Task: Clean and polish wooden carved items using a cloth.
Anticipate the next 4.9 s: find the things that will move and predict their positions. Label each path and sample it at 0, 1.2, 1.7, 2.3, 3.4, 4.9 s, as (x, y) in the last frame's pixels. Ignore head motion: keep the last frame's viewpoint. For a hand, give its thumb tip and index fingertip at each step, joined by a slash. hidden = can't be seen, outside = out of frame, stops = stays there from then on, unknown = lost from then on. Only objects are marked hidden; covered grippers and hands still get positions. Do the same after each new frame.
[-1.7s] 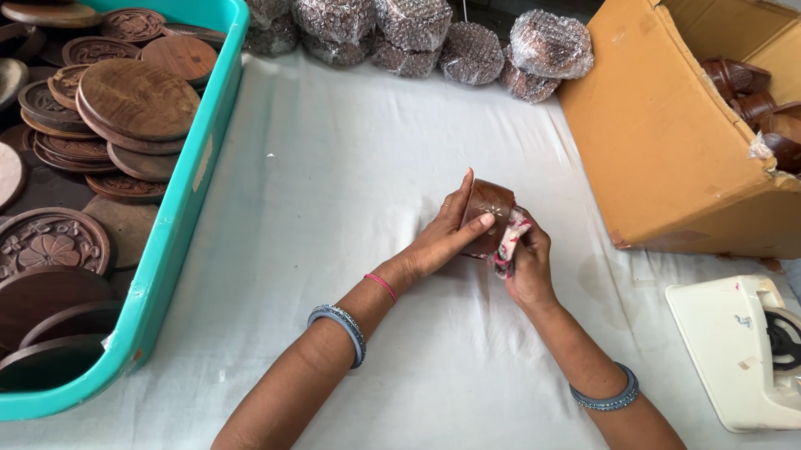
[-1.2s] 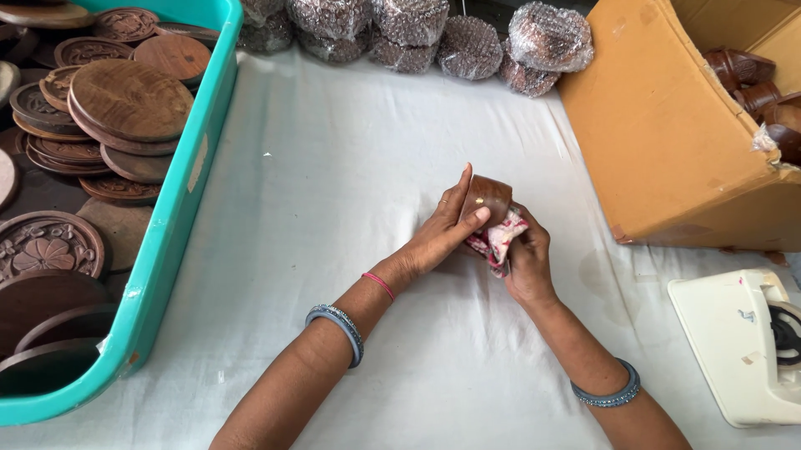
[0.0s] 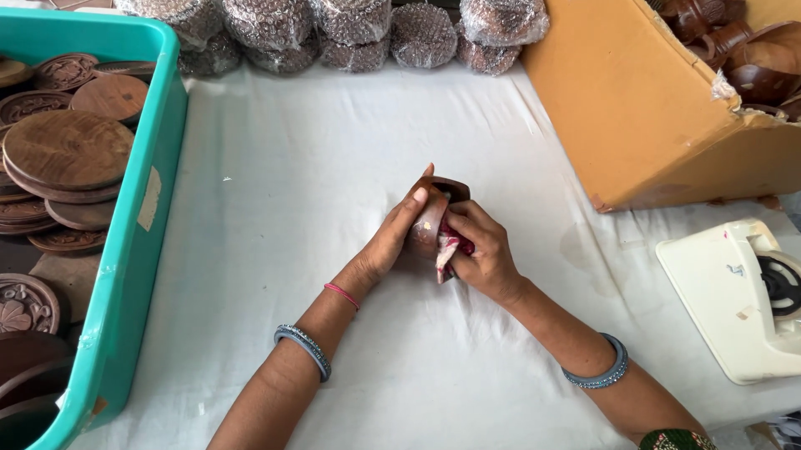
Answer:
round wooden coaster holder: (434, 219) (438, 206) (441, 208) (446, 213) (434, 218) (455, 214)
pink patterned cloth: (451, 247) (454, 238) (459, 220) (473, 222) (468, 195) (472, 181)
left hand: (425, 192)/(429, 166) (437, 201)/(422, 164) (435, 201)/(423, 163) (447, 209)/(426, 164) (419, 186)/(422, 166) (457, 205)/(432, 165)
right hand: (450, 237)/(440, 218) (460, 228)/(450, 206) (463, 224)/(450, 207) (465, 218)/(457, 194) (476, 210)/(478, 177) (452, 231)/(467, 185)

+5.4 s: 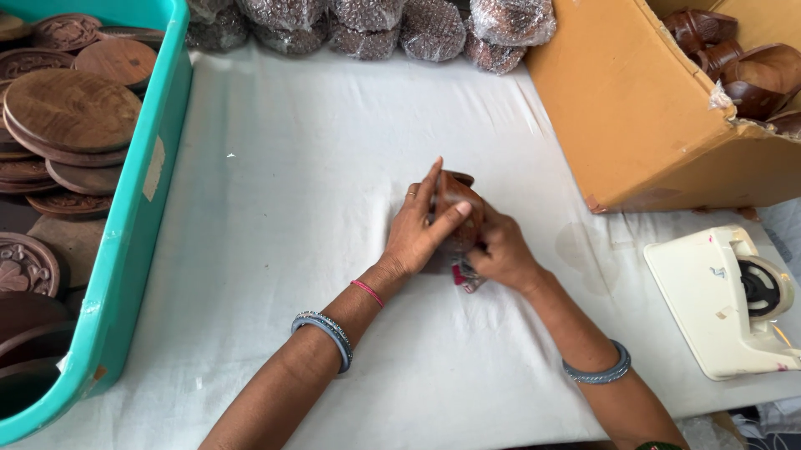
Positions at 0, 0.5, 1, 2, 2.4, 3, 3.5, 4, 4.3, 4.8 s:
round wooden coaster holder: (457, 212) (479, 239) (471, 227) (465, 213) (460, 209) (437, 205) (464, 231) (470, 234) (457, 215) (460, 216)
pink patterned cloth: (467, 273) (501, 208) (497, 214) (478, 258) (474, 269) (469, 242) (488, 243) (499, 212) (499, 211) (490, 239)
left hand: (467, 206)/(437, 159) (491, 237)/(472, 180) (475, 217)/(460, 181) (476, 219)/(442, 166) (473, 223)/(451, 160) (436, 187)/(431, 163) (478, 231)/(458, 185) (480, 229)/(462, 180) (471, 215)/(439, 159) (471, 216)/(446, 156)
right hand: (470, 238)/(464, 199) (477, 216)/(482, 197) (489, 216)/(490, 187) (462, 231)/(462, 217) (475, 252)/(456, 242) (489, 231)/(469, 211) (479, 223)/(477, 201) (473, 216)/(481, 192) (489, 217)/(502, 178) (494, 228)/(473, 197)

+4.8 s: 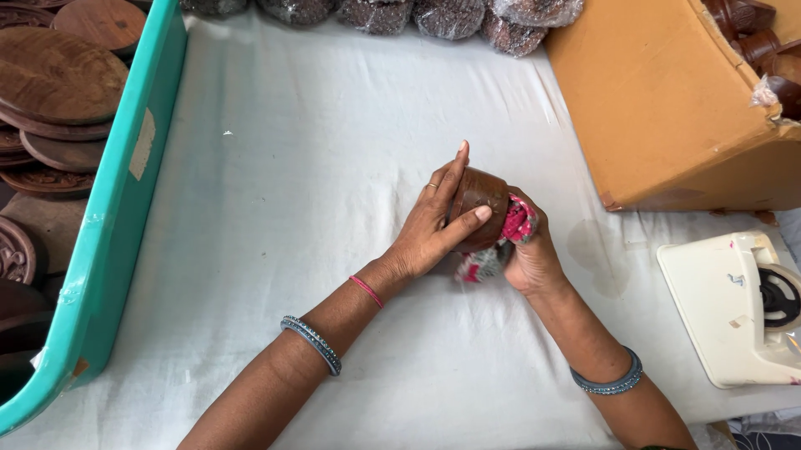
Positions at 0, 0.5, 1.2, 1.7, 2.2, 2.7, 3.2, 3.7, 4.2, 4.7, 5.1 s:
round wooden coaster holder: (477, 207) (468, 210) (475, 211) (473, 210) (468, 209) (462, 203) (480, 226) (489, 228) (490, 229) (477, 211) (470, 201)
pink patterned cloth: (507, 233) (469, 267) (464, 263) (473, 267) (472, 266) (516, 202) (510, 226) (523, 219) (528, 211) (524, 208) (515, 225)
left hand: (489, 208)/(465, 144) (466, 187)/(466, 158) (476, 201)/(466, 158) (476, 199)/(467, 156) (469, 193)/(460, 159) (457, 177)/(452, 154) (500, 223)/(478, 180) (500, 230)/(486, 181) (498, 232)/(485, 186) (479, 199)/(467, 168) (467, 186)/(453, 158)
right hand: (513, 221)/(490, 188) (463, 258)/(453, 232) (477, 252)/(468, 223) (468, 252)/(457, 237) (459, 250)/(457, 225) (489, 215)/(535, 166) (484, 217)/(504, 188) (492, 213)/(511, 182) (494, 207)/(509, 179) (498, 194)/(524, 167) (490, 229)/(488, 209)

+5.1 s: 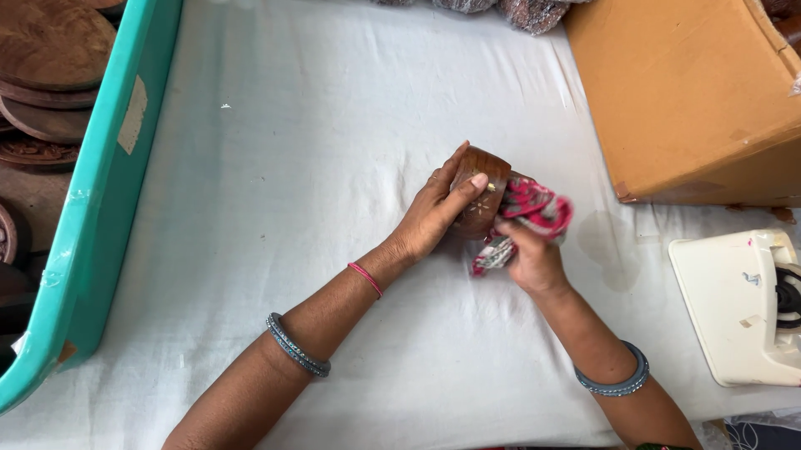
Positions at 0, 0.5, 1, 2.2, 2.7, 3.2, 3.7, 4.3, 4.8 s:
round wooden coaster holder: (481, 193) (477, 198) (481, 199) (478, 196) (480, 197) (486, 202) (501, 229) (497, 223) (487, 208)
pink patterned cloth: (526, 219) (506, 251) (505, 237) (538, 209) (512, 209) (516, 206) (520, 192) (519, 188) hidden
left hand: (479, 177)/(464, 146) (476, 176)/(470, 161) (480, 179)/(472, 160) (477, 178)/(465, 149) (480, 182)/(466, 150) (489, 193)/(472, 152) (516, 245)/(504, 167) (516, 228)/(484, 162) (493, 200)/(464, 151)
right hand: (499, 223)/(498, 201) (479, 239)/(479, 227) (468, 228)/(497, 198) (518, 198)/(530, 175) (489, 223)/(501, 158) (497, 203)/(500, 162) (493, 207)/(496, 188) (514, 196)/(517, 171) (478, 211)/(487, 193)

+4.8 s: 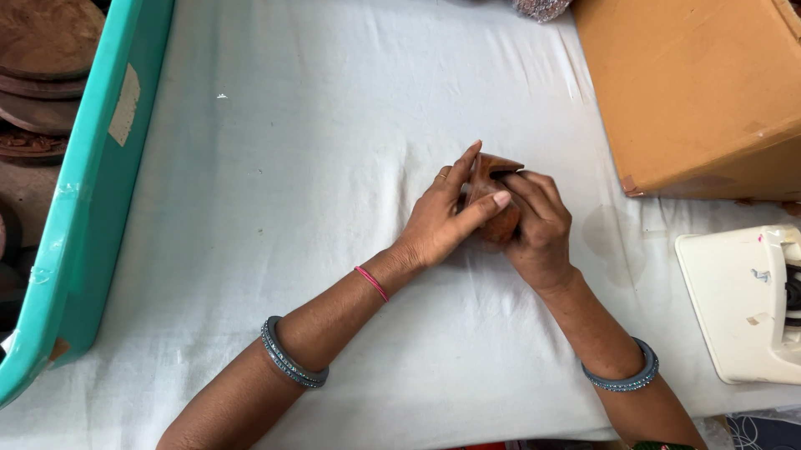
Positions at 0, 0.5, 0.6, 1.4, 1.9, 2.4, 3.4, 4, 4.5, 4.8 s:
round wooden coaster holder: (493, 201) (484, 201) (486, 201) (480, 205) (478, 201) (473, 200) (480, 205) (486, 209) (484, 202) (484, 202)
pink patterned cloth: hidden hidden hidden (491, 253) (475, 248) (465, 252) (469, 259) (479, 257) (487, 255) (486, 244)
left hand: (501, 193)/(471, 142) (500, 198)/(466, 140) (502, 201)/(470, 139) (489, 187)/(486, 148) (483, 179)/(484, 156) (476, 172)/(470, 144) (486, 181)/(488, 156) (501, 199)/(489, 156) (493, 187)/(484, 150) (487, 183)/(480, 148)
right hand: (484, 205)/(493, 186) (494, 226)/(484, 210) (496, 221)/(484, 209) (482, 238)/(472, 215) (490, 232)/(481, 223) (480, 227)/(472, 191) (478, 243)/(470, 244) (470, 240)/(471, 219) (488, 229)/(481, 217) (495, 212)/(485, 189)

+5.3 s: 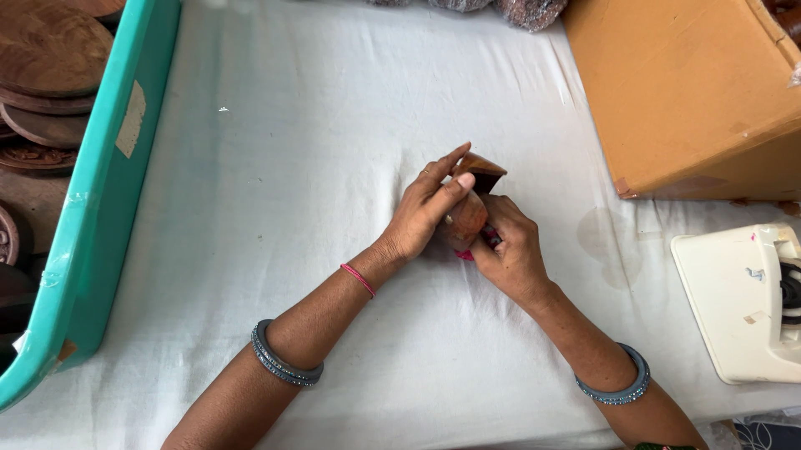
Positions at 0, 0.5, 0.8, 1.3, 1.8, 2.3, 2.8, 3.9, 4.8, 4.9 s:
round wooden coaster holder: (469, 201) (471, 201) (488, 223) (488, 223) (494, 220) (488, 231) (489, 233) (482, 226) stops
pink patterned cloth: (479, 243) (521, 196) (515, 187) (517, 190) (516, 186) (515, 200) (516, 203) (514, 191) (518, 187) (514, 183)
left hand: (468, 177)/(465, 147) (469, 178)/(466, 147) (504, 222)/(489, 164) (504, 223)/(487, 164) (506, 224)/(488, 166) (507, 228)/(490, 167) (511, 243)/(491, 167) (504, 230)/(488, 166) (501, 219)/(489, 168) (500, 217)/(488, 168)
right hand: (467, 230)/(467, 209) (519, 191)/(522, 160) (497, 194)/(510, 167) (496, 196)/(498, 183) (501, 189)/(508, 171) (496, 199)/(503, 182) (492, 208)/(498, 190) (499, 195)/(508, 175) (507, 184)/(513, 170) (504, 186)/(508, 171)

